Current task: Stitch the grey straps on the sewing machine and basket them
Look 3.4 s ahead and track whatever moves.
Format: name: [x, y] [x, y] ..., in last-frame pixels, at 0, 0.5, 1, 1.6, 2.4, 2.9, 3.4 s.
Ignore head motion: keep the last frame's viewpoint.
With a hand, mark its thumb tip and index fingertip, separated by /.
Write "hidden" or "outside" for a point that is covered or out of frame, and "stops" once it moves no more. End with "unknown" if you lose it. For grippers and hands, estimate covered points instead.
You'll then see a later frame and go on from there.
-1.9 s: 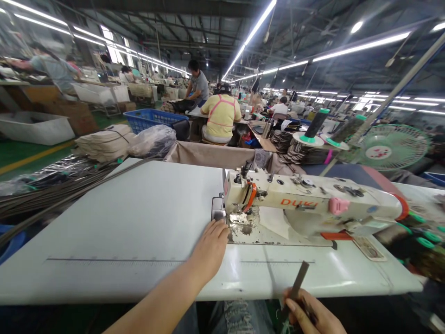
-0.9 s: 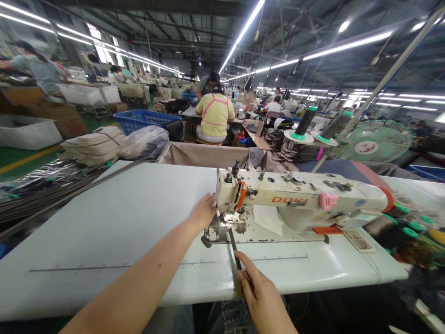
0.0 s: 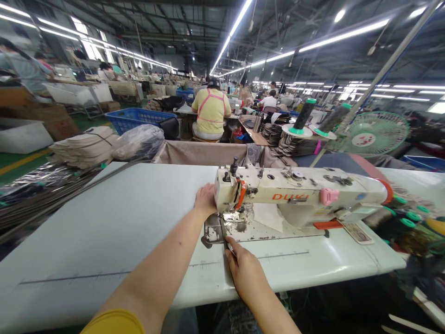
grey strap: hidden hidden hidden hidden [178, 186] [159, 195] [143, 203]
grey strap: [223, 230] [223, 229] [223, 228] [223, 227] [222, 223] stops
metal thread snips: [231, 249] [231, 248] [231, 246] [231, 244] [208, 237] [189, 231] [210, 241]
right hand: [229, 249]/[227, 237] [229, 249]/[227, 236] [230, 248]/[227, 235] [231, 244]/[227, 233] [211, 232]/[204, 244] [190, 223]/[185, 237] [211, 243]/[212, 240]

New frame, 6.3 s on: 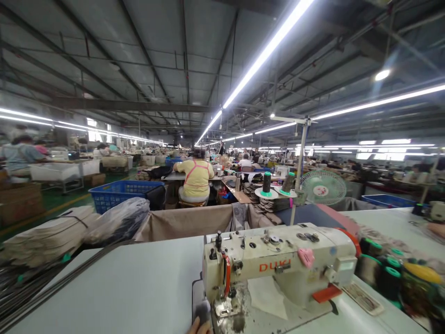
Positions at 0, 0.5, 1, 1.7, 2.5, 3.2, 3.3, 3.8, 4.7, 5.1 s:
grey strap: hidden hidden outside [213, 326] [203, 252] [189, 258] [188, 258] [181, 270] [183, 287] [184, 291]

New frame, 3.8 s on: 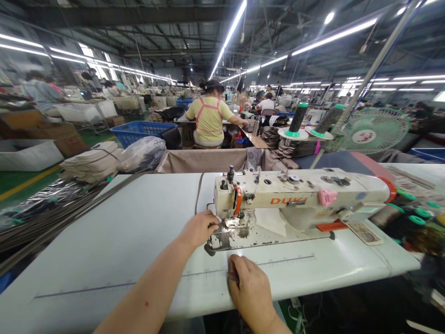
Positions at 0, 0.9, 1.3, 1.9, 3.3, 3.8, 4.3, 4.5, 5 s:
grey strap: [198, 195] [200, 206] [201, 209] [191, 225] [219, 265] [219, 266] [217, 264] [217, 264] [221, 264]
metal thread snips: [234, 270] [239, 270] [247, 271] hidden hidden hidden hidden hidden outside
left hand: [216, 225]/[219, 226] [224, 241]/[226, 238] [222, 248]/[226, 234] [231, 261]/[234, 244] [217, 256]/[221, 248] [217, 256]/[220, 248] [215, 257]/[219, 249] [214, 257]/[219, 248] [217, 256]/[224, 243]
right hand: [238, 269]/[231, 264] [241, 271]/[232, 262] [242, 265]/[235, 261] [306, 289]/[296, 292] [411, 331]/outside unknown

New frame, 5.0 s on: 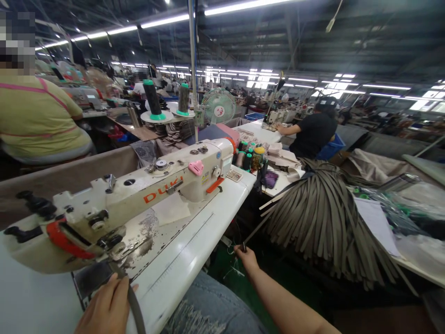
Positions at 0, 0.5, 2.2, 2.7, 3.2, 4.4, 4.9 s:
grey strap: [132, 299] [139, 297] [65, 231] [60, 227] [55, 216] hidden hidden
grey strap: [256, 230] [255, 228] [248, 202] [204, 205] [181, 243] [121, 277] [119, 275]
metal thread snips: [244, 247] [241, 245] hidden [212, 243] hidden [145, 293] [143, 292]
left hand: [122, 298]/[127, 275] [122, 299]/[131, 275] [120, 291]/[132, 269] [112, 284]/[119, 264] [112, 283]/[120, 263] unknown
right hand: [240, 239]/[239, 241] [237, 235]/[237, 240] [227, 229]/[230, 226] [193, 247]/[200, 244] [186, 276]/[189, 279] [137, 300]/[134, 278] [136, 297]/[132, 277]

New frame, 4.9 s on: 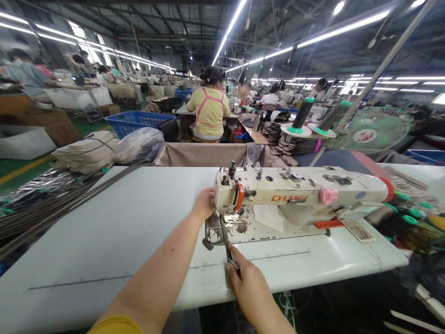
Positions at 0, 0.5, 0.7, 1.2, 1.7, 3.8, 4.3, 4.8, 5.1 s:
grey strap: hidden [203, 180] [192, 185] [167, 200] [156, 210] hidden hidden hidden hidden
grey strap: [225, 237] [224, 235] [223, 231] [220, 225] [220, 225] [220, 225] [220, 225] [216, 220] [219, 227]
metal thread snips: [234, 263] [237, 256] [226, 248] [201, 240] [192, 237] hidden hidden hidden [227, 262]
left hand: [219, 199]/[222, 194] [208, 191]/[207, 197] [201, 197]/[197, 204] [178, 226]/[176, 227] [166, 246]/[165, 245] outside outside [119, 245]/[125, 233] [209, 248]/[215, 230]
right hand: [231, 263]/[229, 245] [234, 256]/[232, 242] [227, 254]/[222, 247] [201, 234]/[196, 247] [191, 230]/[190, 243] unknown

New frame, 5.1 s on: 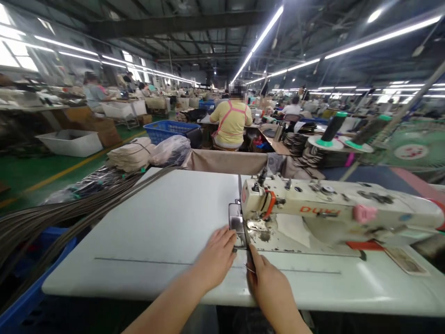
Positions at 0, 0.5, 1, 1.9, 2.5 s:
grey strap: [245, 232] [253, 251] [250, 236] [244, 184] [244, 182]
metal thread snips: [250, 269] [262, 264] stops
left hand: [234, 252]/[240, 235] [246, 257]/[250, 240] [246, 257]/[249, 240] [244, 242]/[247, 230] [238, 219]/[245, 216]
right hand: [256, 267]/[250, 245] [262, 261]/[258, 248] [266, 267]/[259, 251] stops

